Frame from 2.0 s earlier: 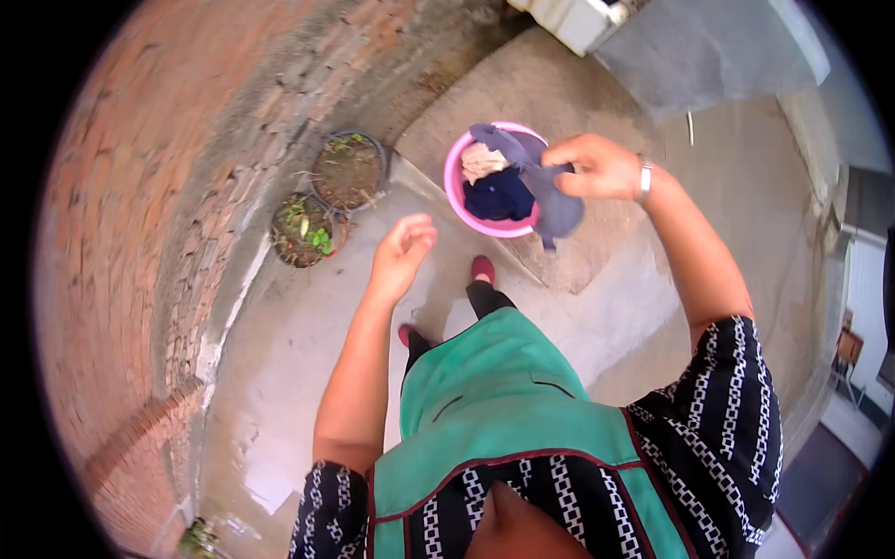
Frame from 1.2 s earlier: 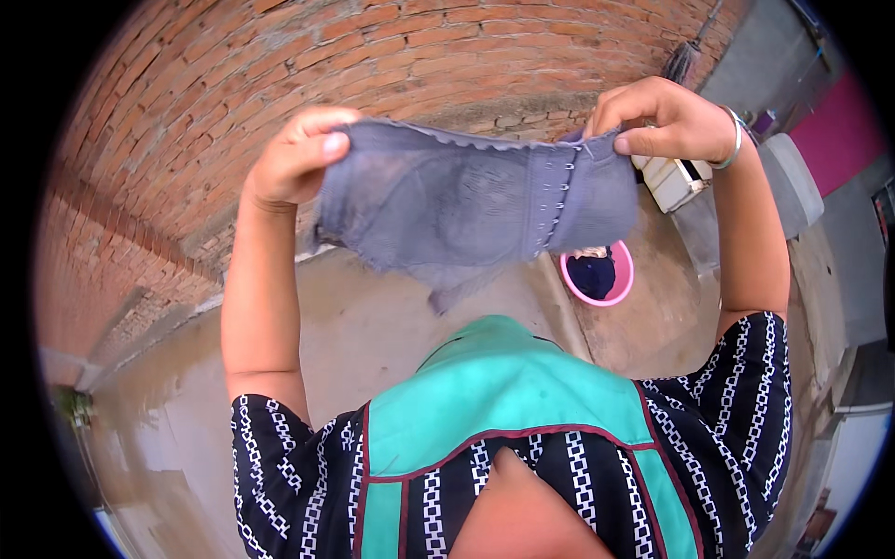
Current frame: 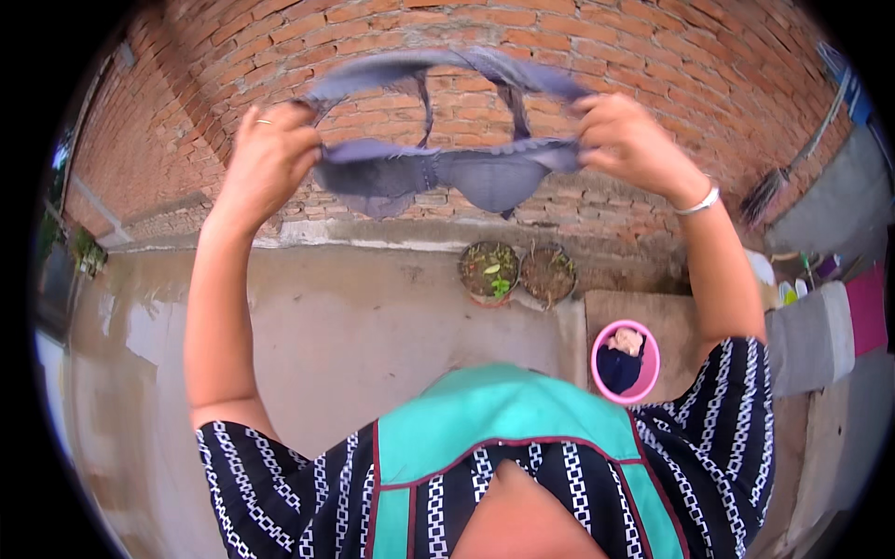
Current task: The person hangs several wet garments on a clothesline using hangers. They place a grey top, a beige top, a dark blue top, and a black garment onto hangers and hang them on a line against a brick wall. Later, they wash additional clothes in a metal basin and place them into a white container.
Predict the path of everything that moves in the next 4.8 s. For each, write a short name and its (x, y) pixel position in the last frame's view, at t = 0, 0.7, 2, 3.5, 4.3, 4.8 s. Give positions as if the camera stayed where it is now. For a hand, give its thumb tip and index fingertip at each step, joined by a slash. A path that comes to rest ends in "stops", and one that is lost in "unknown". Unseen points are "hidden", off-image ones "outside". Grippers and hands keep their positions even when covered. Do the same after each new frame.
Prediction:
grey-purple bra top: (447, 165) (389, 219) (406, 240) (441, 319) (439, 319) (448, 294)
left hand: (316, 159)/(313, 151) (280, 172)/(278, 157) (366, 191)/(365, 178) (446, 286)/(438, 282) (434, 273)/(434, 284) (446, 272)/(452, 280)
right hand: (588, 156)/(590, 145) (544, 184)/(531, 178) (424, 272)/(424, 244) (450, 287)/(451, 279) (455, 285)/(450, 276) (466, 257)/(464, 247)

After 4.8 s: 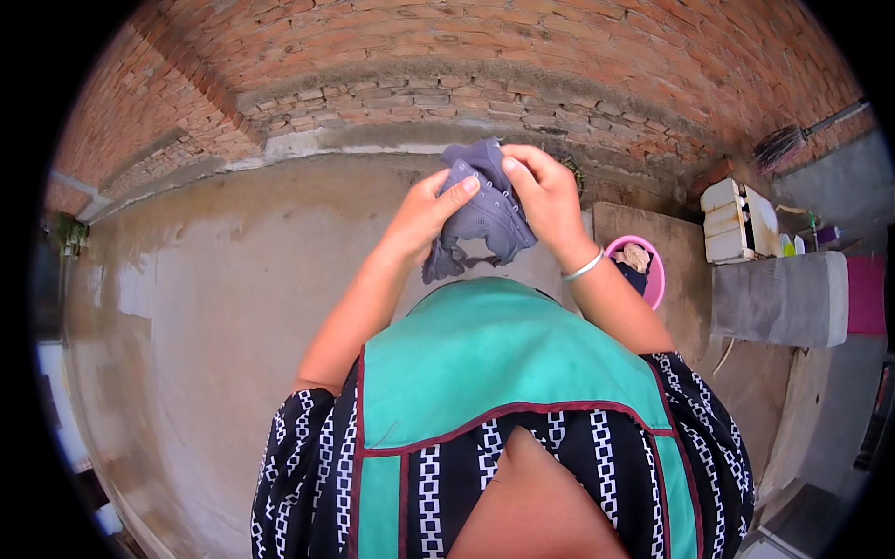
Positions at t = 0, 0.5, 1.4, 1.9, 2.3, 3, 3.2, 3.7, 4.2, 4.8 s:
grey-purple bra top: (478, 210) (466, 217) (473, 236) (482, 235) (468, 238) (456, 233) (465, 241) (475, 246) (478, 236) (466, 239)
left hand: (476, 185)/(480, 193) (469, 192)/(473, 186) (473, 206)/(477, 210) (482, 200)/(485, 200) (467, 214)/(468, 212) (455, 207)/(457, 194) (471, 214)/(470, 202) (476, 227)/(475, 221) (493, 222)/(474, 213) (484, 226)/(477, 212)
right hand: (501, 169)/(497, 157) (486, 199)/(488, 182) (490, 205)/(492, 202) (497, 201)/(495, 201) (515, 215)/(511, 208) (503, 214)/(499, 196) (494, 212)/(498, 202) (504, 217)/(501, 220) (502, 188)/(498, 191) (497, 185)/(493, 191)

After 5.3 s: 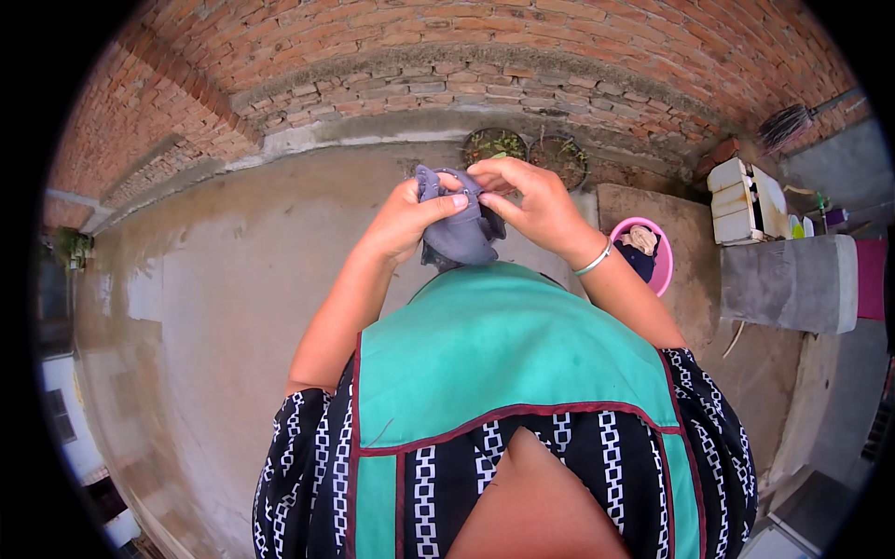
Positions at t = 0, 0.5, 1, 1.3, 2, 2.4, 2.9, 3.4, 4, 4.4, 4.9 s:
grey-purple bra top: (459, 224) (461, 229) (466, 227) (470, 227) (483, 185) (501, 181) (451, 224) (442, 250) (437, 205) (405, 228) (410, 193)
left hand: (463, 199)/(461, 190) (464, 202)/(457, 190) (468, 187)/(458, 185) (470, 194)/(462, 189) (432, 212)/(429, 208) (345, 211)/(343, 198) (290, 157)/(291, 147) (246, 160)/(257, 147) (299, 147)/(300, 161) (282, 171)/(287, 182) (227, 172)/(240, 172)
right hand: (482, 198)/(477, 176) (484, 202)/(481, 196) (485, 201)/(483, 194) (493, 195)/(488, 192) (592, 105)/(578, 103) (682, 88)/(670, 77) (641, 98)/(630, 88) (641, 134)/(627, 119) (605, 171)/(588, 159) (521, 167)/(517, 161) (620, 175)/(614, 172)

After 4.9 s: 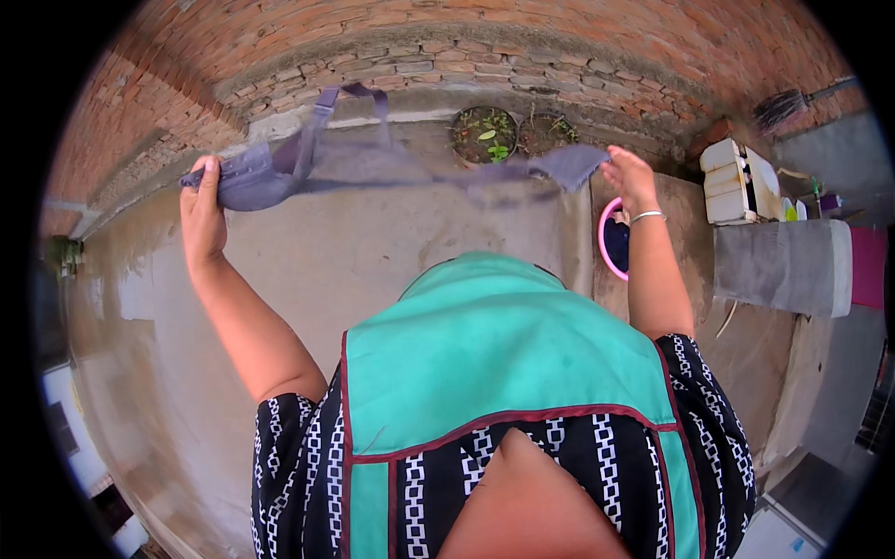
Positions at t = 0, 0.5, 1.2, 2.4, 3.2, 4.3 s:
grey-purple bra top: (399, 170) (413, 150) (425, 171) (475, 209) (466, 208) (439, 199)
left hand: (207, 160)/(221, 159) (199, 96)/(221, 91) (218, 141)/(229, 133) (457, 175)/(465, 173) (458, 181)/(459, 186) (439, 176)/(451, 167)
right hand: (615, 151)/(609, 148) (632, 162)/(631, 161) (633, 142)/(630, 145) (506, 167)/(498, 165) (491, 171)/(486, 170) (515, 173)/(500, 204)

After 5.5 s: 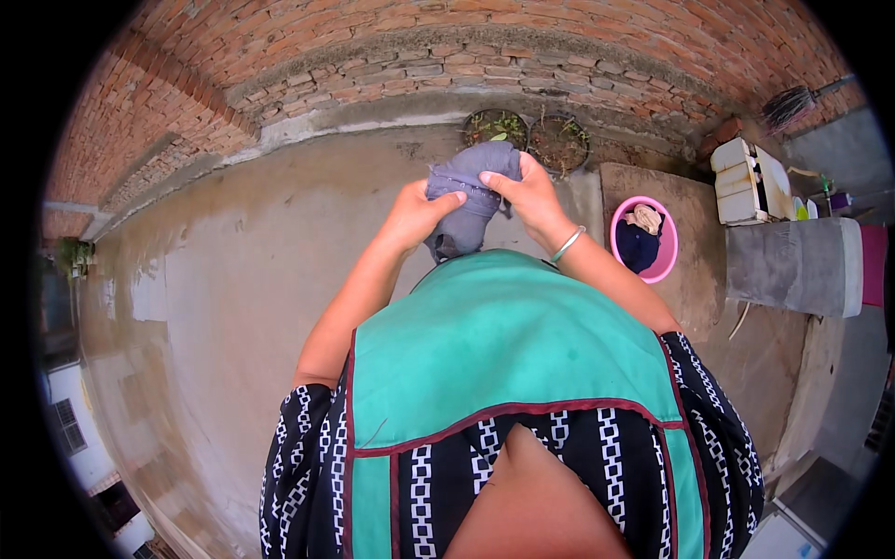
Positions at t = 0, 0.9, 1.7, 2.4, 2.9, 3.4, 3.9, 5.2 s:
grey-purple bra top: (467, 196) (466, 199) (463, 199) (463, 202) (462, 204) (455, 205) (408, 165) (374, 11)
left hand: (463, 196)/(463, 190) (453, 193)/(458, 189) (451, 194)/(457, 187) (452, 203)/(463, 189) (449, 208)/(462, 193) (447, 207)/(457, 191) (345, 153)/(369, 134) (210, 59)/(201, 49)
right hand: (484, 175)/(489, 159) (486, 178)/(490, 166) (486, 183)/(490, 179) (490, 185)/(491, 183) (485, 184)/(486, 179) (508, 184)/(512, 191) (495, 71)/(484, 102) (606, 33)/(598, 18)

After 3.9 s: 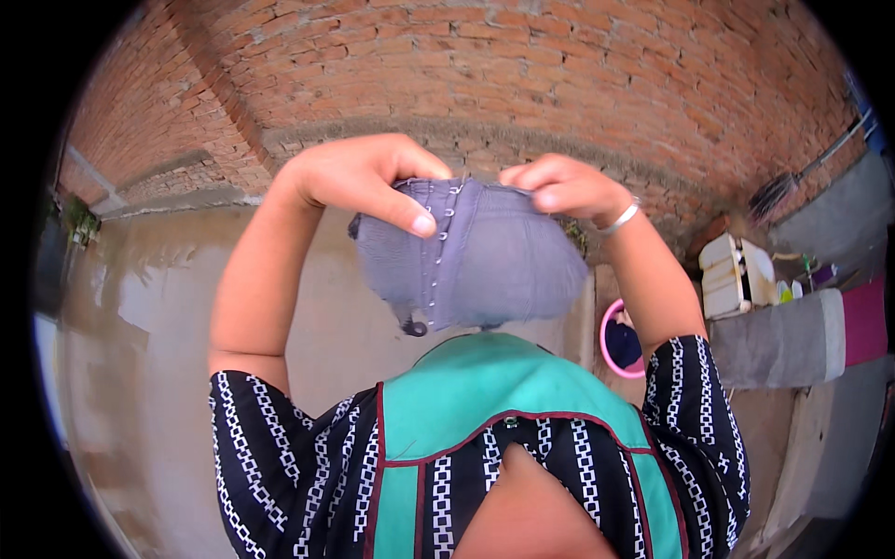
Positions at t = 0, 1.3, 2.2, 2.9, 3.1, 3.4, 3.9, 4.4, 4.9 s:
grey-purple bra top: (468, 252) (458, 121) (350, 236) (311, 237) (322, 233) (334, 239) (322, 232) (403, 205) (505, 219)
white wire hanger: hidden hidden hidden hidden hidden hidden outside (615, 119) (632, 171)
left hand: (432, 232)/(442, 221) (322, 110)/(317, 96) (350, 181)/(346, 164) (327, 168)/(327, 154) (327, 168)/(327, 155) (333, 179)/(328, 166) (326, 178)/(324, 168) (380, 156)/(384, 146) (458, 164)/(457, 160)
right hand: (541, 192)/(524, 211) (616, 160)/(612, 146) unknown

